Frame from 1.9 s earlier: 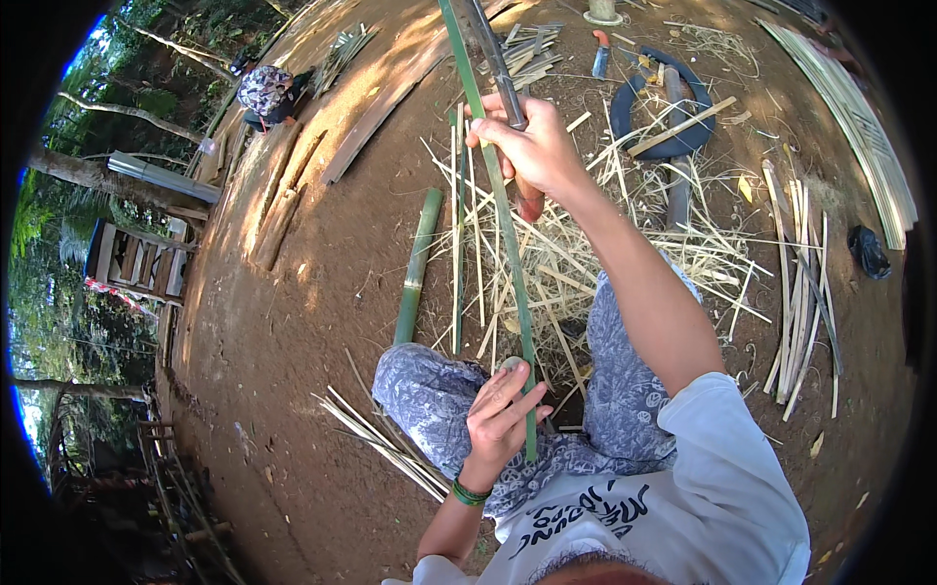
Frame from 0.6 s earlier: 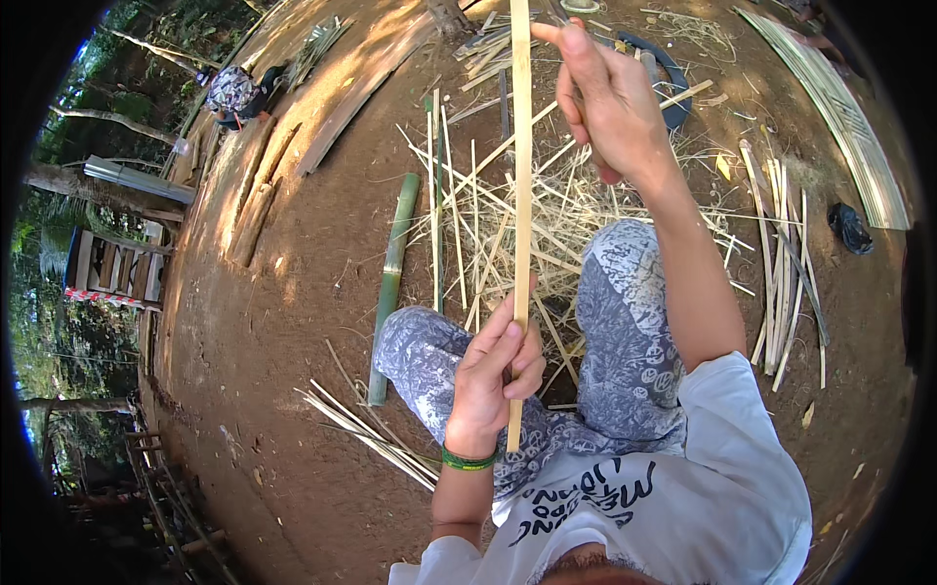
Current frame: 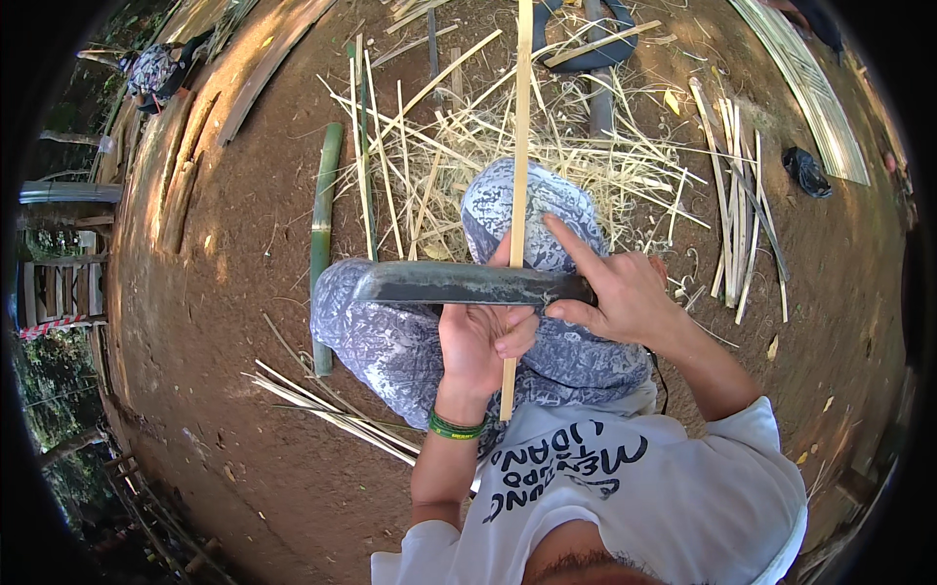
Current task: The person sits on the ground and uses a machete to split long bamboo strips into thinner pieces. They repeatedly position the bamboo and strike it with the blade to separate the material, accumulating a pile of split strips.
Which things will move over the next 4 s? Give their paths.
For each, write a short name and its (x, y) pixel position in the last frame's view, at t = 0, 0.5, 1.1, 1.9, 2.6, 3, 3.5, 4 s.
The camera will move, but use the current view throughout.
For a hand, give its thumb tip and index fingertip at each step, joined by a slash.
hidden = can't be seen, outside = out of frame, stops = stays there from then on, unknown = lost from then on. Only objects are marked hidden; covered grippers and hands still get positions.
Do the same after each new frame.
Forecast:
machete with a wooden handle: (490, 285) (492, 265) (480, 277) (493, 266) (481, 294) (483, 306) (477, 293) (478, 311)
long bamboo strip, green on one side: (520, 190) (536, 192) (522, 213) (523, 227) (515, 226) (518, 230) (518, 247) (502, 273)
left hand: (450, 264)/(510, 235) (464, 267)/(519, 243) (498, 305)/(512, 276) (503, 302)/(521, 286) (499, 291)/(514, 251) (504, 275)/(513, 243) (503, 314)/(524, 283) (482, 377)/(503, 340)
right hand: (547, 314)/(557, 216) (539, 293)/(553, 199) (536, 311)/(546, 210) (537, 294)/(552, 203) (536, 329)/(546, 228) (536, 328)/(543, 229) (532, 328)/(548, 226) (528, 340)/(543, 234)

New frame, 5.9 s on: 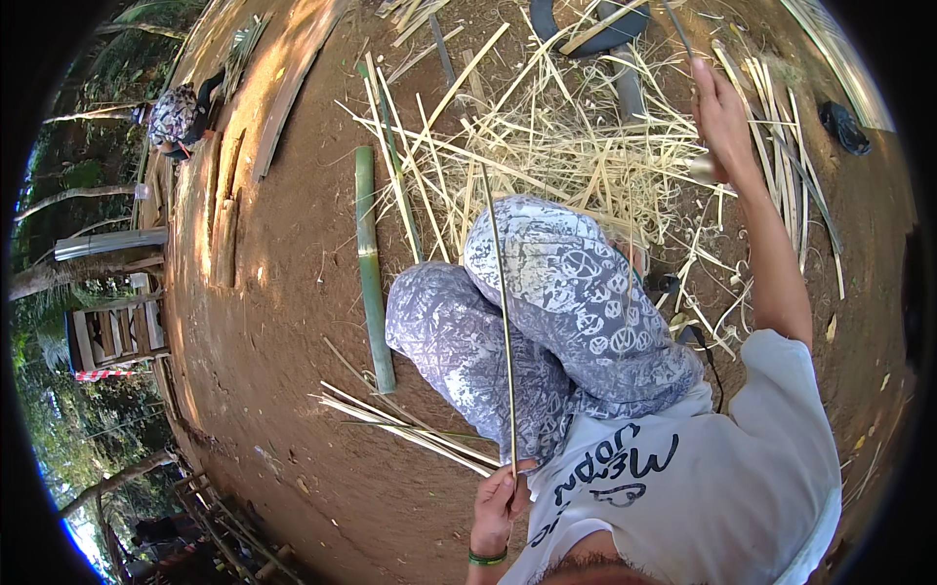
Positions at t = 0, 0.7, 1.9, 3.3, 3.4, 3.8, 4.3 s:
machete with a wooden handle: (688, 47) (520, 320) (514, 251) (506, 297) (506, 298) (506, 282) (518, 281)
long bamboo strip, green on one side: (508, 351) (548, 248) (550, 272) (542, 246) (547, 245) (544, 265) (550, 316)
left hand: (506, 478)/(530, 460) (536, 321)/(539, 284) (521, 362)/(541, 318) (550, 314)/(538, 272) (552, 318)/(543, 277) (549, 323)/(546, 286) (552, 377)/(541, 331)
right hand: (696, 63)/(692, 67) (589, 361)/(587, 274) (579, 268)/(582, 157) (561, 325)/(558, 247) (560, 322)/(559, 245) (564, 306)/(567, 237) (575, 302)/(576, 233)

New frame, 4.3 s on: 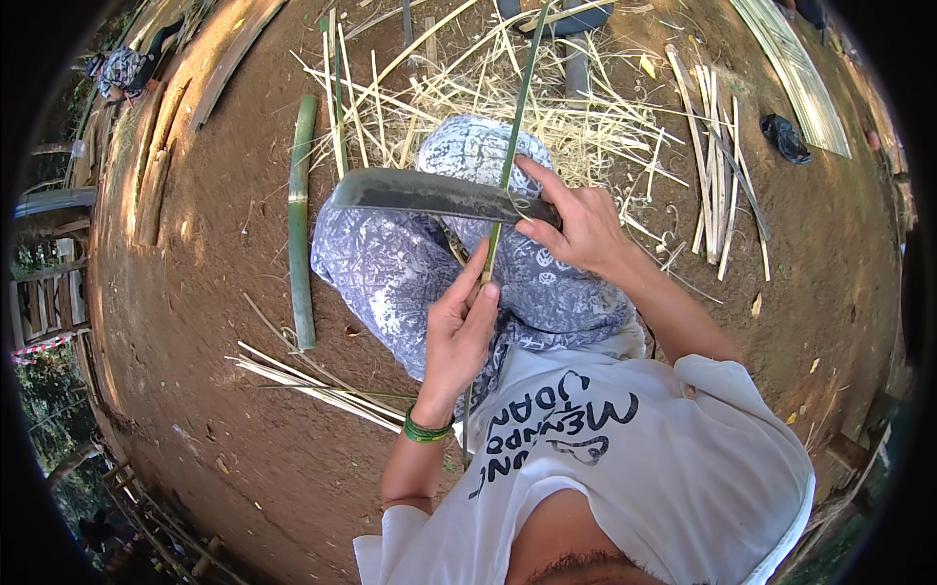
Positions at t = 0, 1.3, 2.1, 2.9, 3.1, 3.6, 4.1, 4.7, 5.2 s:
machete with a wooden handle: (466, 199) (618, 78) (462, 208) (465, 209) (471, 186) (645, 50) (488, 175) (464, 224) (472, 189)
long bamboo strip, green on one side: (495, 234) (458, 281) (499, 191) (473, 290) (475, 324) (446, 308) (500, 171) (497, 193) (490, 252)
left hand: (496, 294)/(484, 251) (443, 409)/(443, 374) (494, 212)/(500, 179) (454, 385)/(460, 347) (450, 430)/(456, 397) (437, 417)/(457, 389) (478, 225)/(513, 207) (490, 223)/(489, 187) (473, 323)/(479, 286)
right hand: (520, 221)/(525, 160) (626, 136)/(600, 122) (514, 236)/(519, 171) (517, 238)/(522, 173) (528, 218)/(529, 163) (658, 91)/(650, 89) (543, 212)/(541, 162) (516, 249)/(519, 174) (531, 213)/(535, 163)

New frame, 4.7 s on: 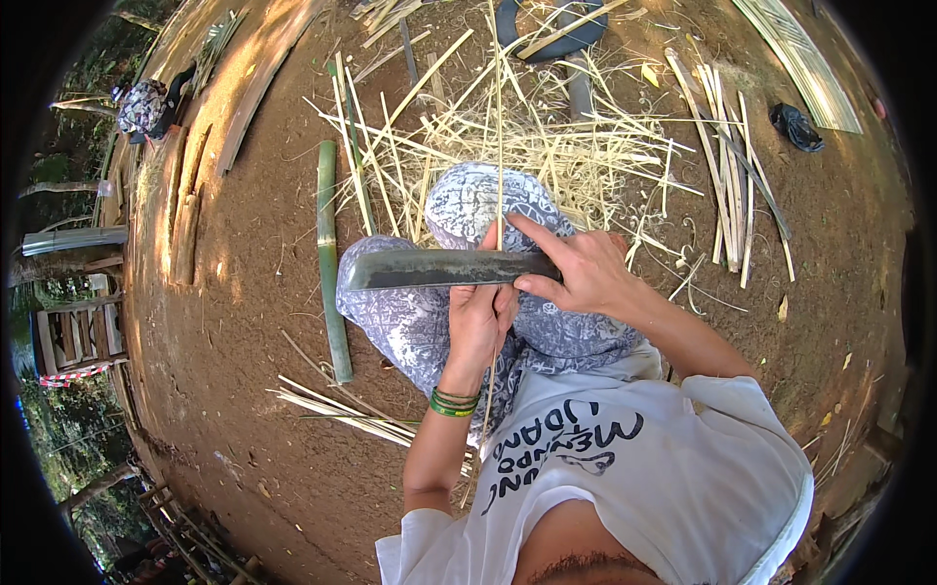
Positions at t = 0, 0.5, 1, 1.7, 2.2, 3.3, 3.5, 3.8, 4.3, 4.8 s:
machete with a wooden handle: (468, 268) (475, 233) (568, 80) (457, 230) (465, 267) (471, 213) (452, 222) (449, 221) (480, 155) (453, 244)
long bamboo strip, green on one side: (499, 234) (499, 289) (485, 314) (491, 225) (490, 249) (494, 199) (495, 202) (491, 218) (501, 254) (491, 225)
left hand: (494, 263)/(492, 228) (485, 357)/(490, 322) (468, 415)/(469, 380) (490, 234)/(490, 202) (487, 277)/(499, 298) (486, 249)/(493, 214) (481, 228)/(493, 196) (485, 251)/(497, 222) (489, 294)/(493, 260) (487, 252)/(501, 234)
right hand: (517, 287)/(517, 214) (532, 251)/(533, 201) (602, 133)/(601, 114) (508, 252)/(507, 184) (508, 281)/(511, 201) (527, 235)/(527, 169) (504, 242)/(508, 178) (500, 244)/(507, 183) (515, 206)/(524, 161) (499, 255)/(509, 181)

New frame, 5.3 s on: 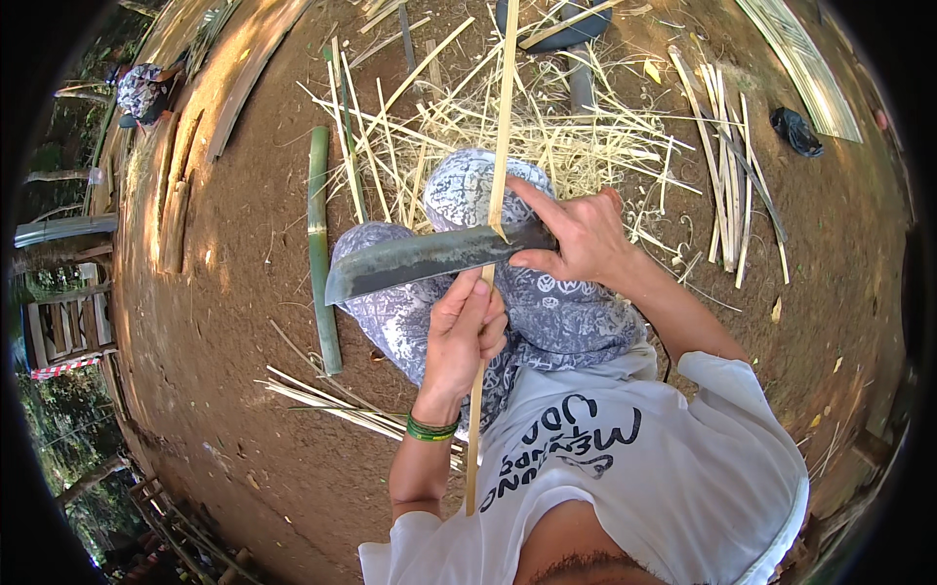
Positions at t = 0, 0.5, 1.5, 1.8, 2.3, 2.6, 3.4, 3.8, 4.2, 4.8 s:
machete with a wooden handle: (457, 250) (571, 49) (463, 230) (528, 51) (460, 191) (468, 206) (498, 240) (655, 45) (493, 164) (478, 162)
long bamboo strip, green on one side: (492, 241) (471, 226) (498, 232) (480, 251) (483, 205) (513, 204) (542, 215) (530, 255) (541, 179) (519, 194)
left hand: (483, 285)/(493, 252) (460, 267)/(463, 226) (488, 274)/(492, 232) (466, 311)/(467, 265) (473, 221)/(485, 187) (510, 224)/(515, 187) (522, 266)/(526, 290) (500, 313)/(512, 272) (534, 183)/(545, 148) (516, 196)/(534, 190)
right hand: (509, 266)/(514, 175) (624, 111)/(624, 87) (521, 236)/(519, 152) (580, 114)/(588, 83) (522, 214)/(529, 144) (523, 233)/(539, 156) (546, 264)/(568, 177) (684, 119)/(689, 105) (546, 197)/(564, 137) (528, 198)/(543, 143)

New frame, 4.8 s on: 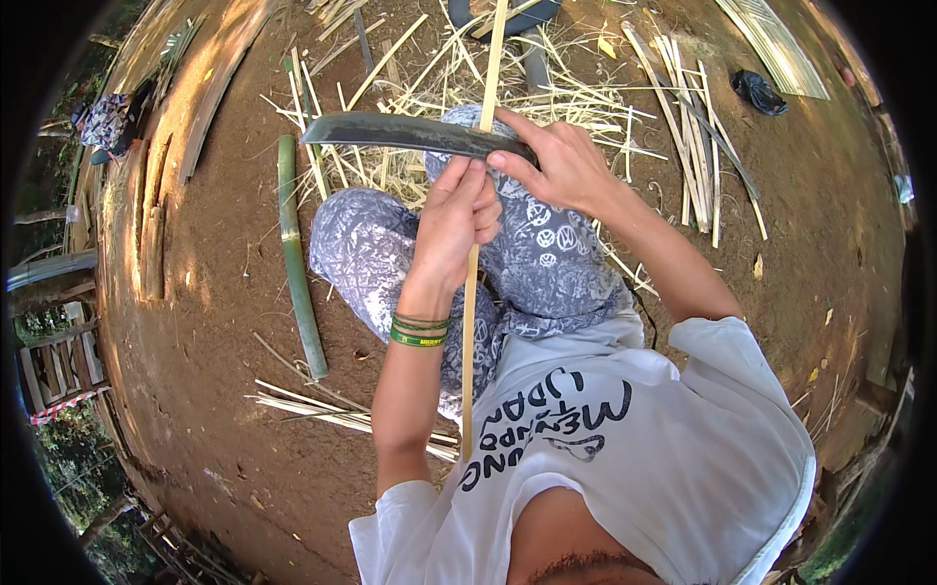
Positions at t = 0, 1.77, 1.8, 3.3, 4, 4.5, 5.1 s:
machete with a wooden handle: (439, 136) (443, 161) (443, 163) (503, 15) outside (518, 14) (433, 194)
long bamboo strip, green on one side: (482, 161) (495, 166) (494, 166) (508, 185) (464, 111) (448, 162) (478, 156)
left hand: (479, 163)/(496, 155) (490, 175)/(493, 143) (488, 176)/(496, 149) (493, 236)/(492, 199) (433, 248)/(433, 192) (441, 239)/(448, 205) (469, 201)/(475, 172)
right hand: (491, 163)/(502, 113) (500, 186)/(506, 124) (500, 188)/(509, 126) (560, 58)/(552, 36) (548, 2)/outside (580, 59)/(563, 51) (485, 210)/(497, 134)

